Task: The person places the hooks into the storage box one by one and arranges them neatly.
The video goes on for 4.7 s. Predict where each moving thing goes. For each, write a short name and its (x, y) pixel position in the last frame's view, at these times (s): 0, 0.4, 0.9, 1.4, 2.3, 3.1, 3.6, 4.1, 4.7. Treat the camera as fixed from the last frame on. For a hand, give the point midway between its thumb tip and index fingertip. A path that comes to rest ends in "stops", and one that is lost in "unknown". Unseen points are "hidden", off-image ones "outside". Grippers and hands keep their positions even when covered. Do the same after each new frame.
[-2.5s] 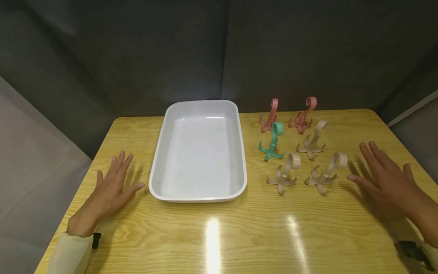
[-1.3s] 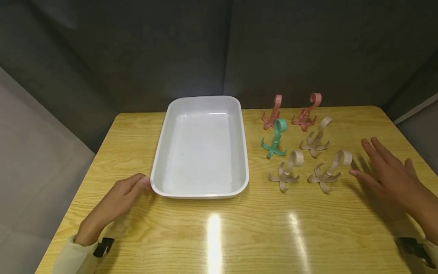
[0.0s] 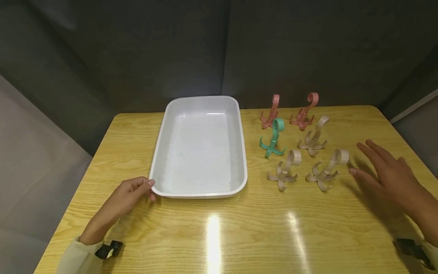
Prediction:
beige plastic hook: (328, 170) (328, 170) (328, 170) (328, 170) (329, 169) (342, 155) (345, 139) (329, 123) (309, 112)
right hand: (356, 154) (357, 153) (353, 147) (347, 150) (342, 154) (361, 132) (362, 114) (349, 98) (326, 91)

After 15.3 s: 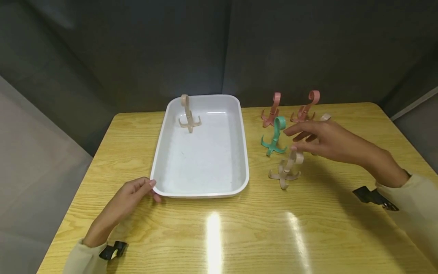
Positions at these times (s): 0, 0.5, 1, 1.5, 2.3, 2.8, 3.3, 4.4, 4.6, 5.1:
beige plastic hook: (287, 168) (287, 168) (287, 168) (288, 168) (288, 168) (288, 166) (290, 160) (278, 143) (273, 140) (265, 133)
right hand: (294, 141) (297, 150) (295, 156) (295, 159) (295, 158) (296, 157) (298, 149) (285, 132) (280, 128) (271, 120)

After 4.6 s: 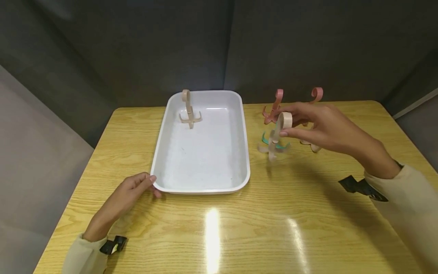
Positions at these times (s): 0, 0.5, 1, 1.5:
beige plastic hook: (276, 137) (267, 130) (262, 124) (252, 113)
right hand: (283, 126) (274, 117) (269, 109) (258, 98)

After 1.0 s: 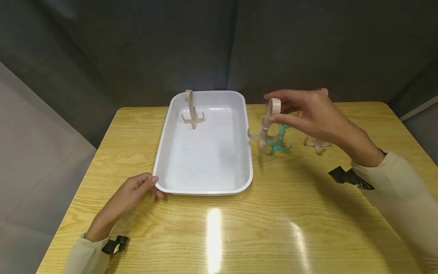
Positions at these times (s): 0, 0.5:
beige plastic hook: (266, 125) (256, 113)
right hand: (273, 109) (262, 98)

